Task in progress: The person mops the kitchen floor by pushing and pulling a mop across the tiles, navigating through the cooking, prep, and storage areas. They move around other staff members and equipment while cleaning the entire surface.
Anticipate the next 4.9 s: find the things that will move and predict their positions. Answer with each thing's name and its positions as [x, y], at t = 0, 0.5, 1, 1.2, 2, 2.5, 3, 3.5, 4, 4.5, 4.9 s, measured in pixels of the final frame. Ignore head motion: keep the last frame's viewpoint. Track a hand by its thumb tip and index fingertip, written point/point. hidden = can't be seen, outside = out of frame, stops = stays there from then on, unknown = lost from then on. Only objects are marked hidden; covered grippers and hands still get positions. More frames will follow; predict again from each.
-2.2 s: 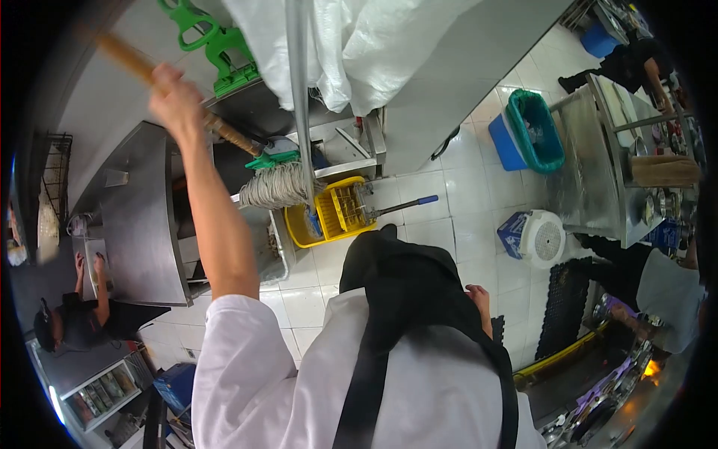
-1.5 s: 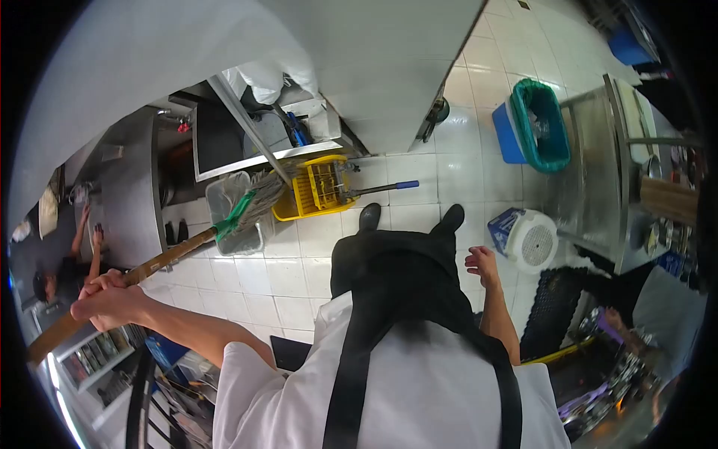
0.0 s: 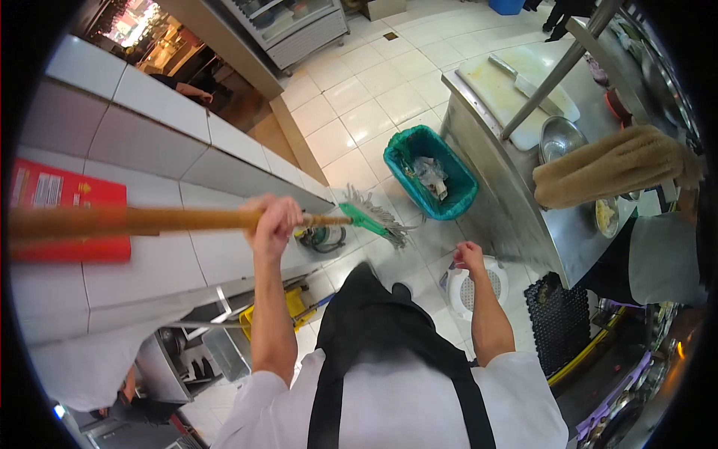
string mop with wooden handle: [309, 220] [280, 44] [292, 28] [333, 26] outside outside outside outside outside outside outside
left hand: [276, 209]/[272, 225] [267, 26]/[264, 41] [303, 26]/[301, 35] [340, 29]/[334, 36] [340, 35]/[339, 35] [340, 25]/[336, 24] outside outside outside outside outside
right hand: [457, 246]/[456, 248] [447, 233]/[447, 238] [374, 8]/[374, 10] outside outside outside outside outside outside outside outside

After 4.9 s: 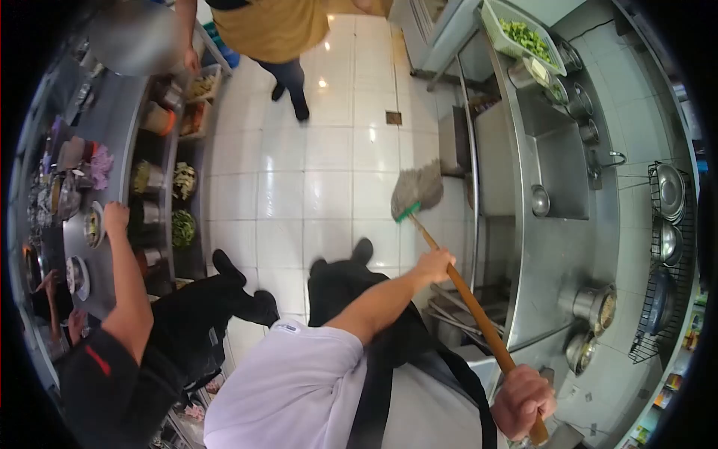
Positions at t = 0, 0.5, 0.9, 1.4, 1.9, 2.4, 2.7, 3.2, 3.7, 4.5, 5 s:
string mop with wooden handle: [452, 273] [434, 324] [458, 347] [478, 327] [449, 227] [422, 204] [436, 290] [361, 368] [255, 354] outside outside
left hand: [448, 275]/[447, 269] [403, 307]/[400, 290] [444, 336]/[452, 321] [462, 330]/[465, 320] [431, 227]/[429, 220] [412, 203]/[410, 185] [443, 285]/[441, 275] [372, 354]/[371, 349] [263, 321]/[258, 313] [369, 427]/[369, 427] outside
right hand: [530, 404]/[522, 408] [500, 444]/[493, 445] outside [541, 417]/[526, 423] [540, 297]/[529, 304] [510, 264]/[501, 274] [489, 404]/[481, 407] outside [295, 430]/[298, 431] outside outside

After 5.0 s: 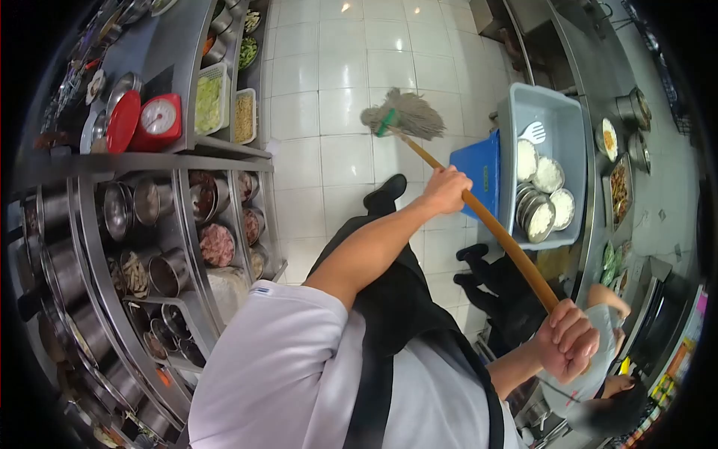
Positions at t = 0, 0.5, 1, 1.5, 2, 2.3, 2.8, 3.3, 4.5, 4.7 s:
string mop with wooden handle: [469, 199] [336, 221] [430, 341] [456, 392] [349, 390] [334, 426] outside outside outside [395, 439]
left hand: [459, 196]/[460, 195] [334, 196]/[333, 191] [425, 288]/[427, 286] [450, 354]/[454, 352] [345, 344]/[346, 339] [346, 384]/[343, 379] [341, 434]/[340, 428] [313, 423]/[310, 419] [389, 425]/[394, 421] [396, 413]/[403, 407]
right hand: [587, 347]/[572, 353] [428, 337]/[427, 337] outside outside outside outside outside outside outside outside

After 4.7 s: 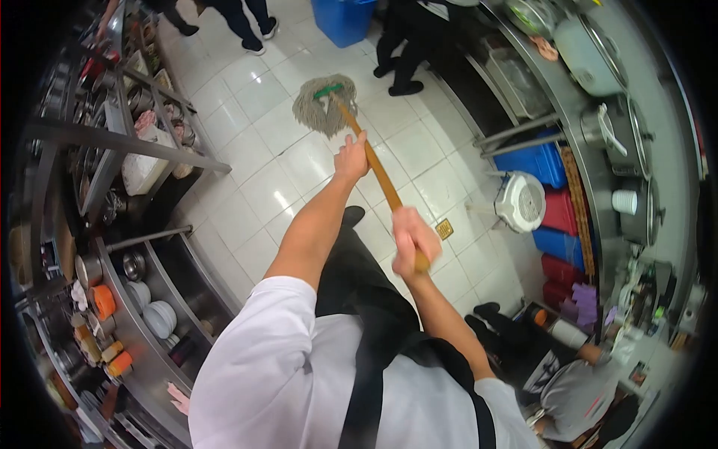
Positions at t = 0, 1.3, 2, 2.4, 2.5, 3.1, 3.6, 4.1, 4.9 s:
string mop with wooden handle: [370, 156] [510, 288] [502, 333] [457, 373] [440, 380] [356, 415] [503, 394] [527, 393] [472, 444]
left hand: [370, 160]/[368, 139] [482, 261]/[488, 256] [495, 314]/[495, 306] [459, 346]/[456, 343] [443, 350]/[441, 347] [342, 366]/[344, 374] [493, 347]/[487, 354] [522, 360]/[520, 360] [471, 411]/[468, 411]
right hand: [409, 226]/[402, 228] [547, 387]/[541, 386] [524, 417]/[517, 419] outside outside outside outside/[543, 441] outside outside

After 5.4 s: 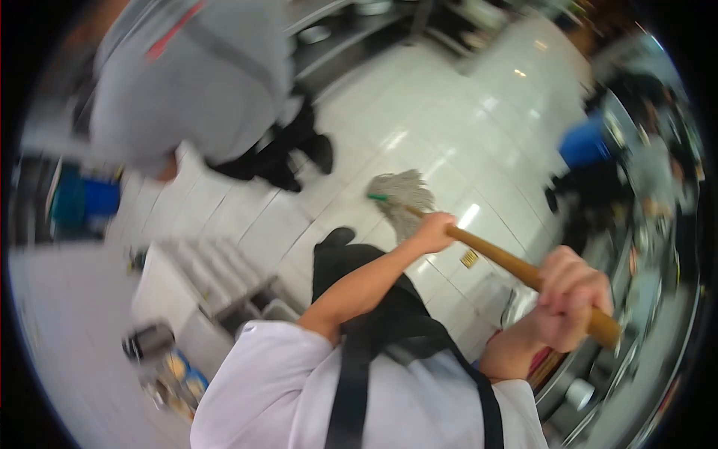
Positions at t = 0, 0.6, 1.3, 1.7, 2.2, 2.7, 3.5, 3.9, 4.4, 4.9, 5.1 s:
string mop with wooden handle: [458, 233] [393, 258] [400, 198] [476, 207] [436, 191] [290, 208] [142, 213] [102, 200] [119, 196] [173, 247] [146, 215]
left hand: [456, 236]/[448, 232] [414, 252]/[409, 244] [214, 257]/[216, 258] [214, 248]/[217, 249] [211, 224]/[217, 223] [183, 209]/[191, 213] [164, 229]/[178, 234] [128, 219]/[131, 217] [165, 224]/[176, 225] [171, 188]/[183, 186] [164, 222]/[178, 227]
right hand: [583, 295]/[571, 303] [565, 275]/[558, 278] [522, 88]/[519, 102] [569, 144]/[558, 154] [531, 129]/[518, 139] [433, 161]/[424, 199] [72, 234]/[77, 231] [45, 186]/[50, 194] [103, 198]/[108, 200] [155, 252]/[157, 252] [96, 234]/[101, 234]

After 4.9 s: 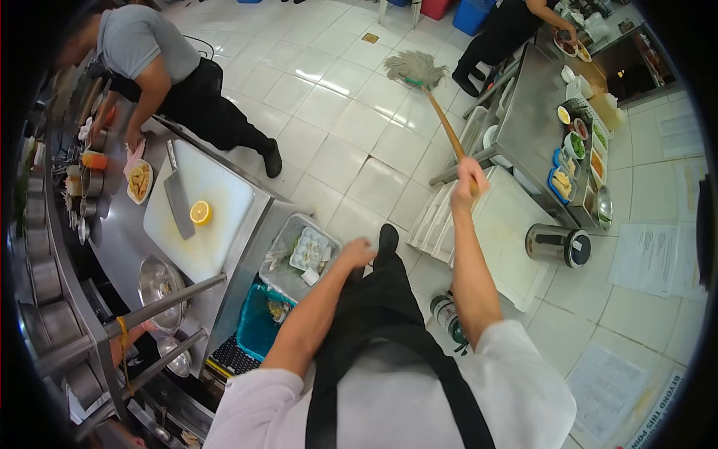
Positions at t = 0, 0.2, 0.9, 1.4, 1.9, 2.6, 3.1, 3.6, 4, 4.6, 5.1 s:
string mop with wooden handle: [447, 127] [426, 181] [363, 265] [407, 333] [450, 439] outside outside outside outside outside outside
left hand: [376, 252]/[369, 242] [421, 232]/[421, 206] [371, 250]/[370, 246] [410, 298]/[406, 292] [459, 402]/[453, 397] [406, 440]/[403, 437] outside [473, 435]/[467, 437] [482, 445]/[479, 445] outside outside
right hand: [464, 169]/[462, 167] [486, 299]/[480, 296] [405, 392]/[408, 388] [440, 448]/[446, 442] outside outside outside outside outside outside outside

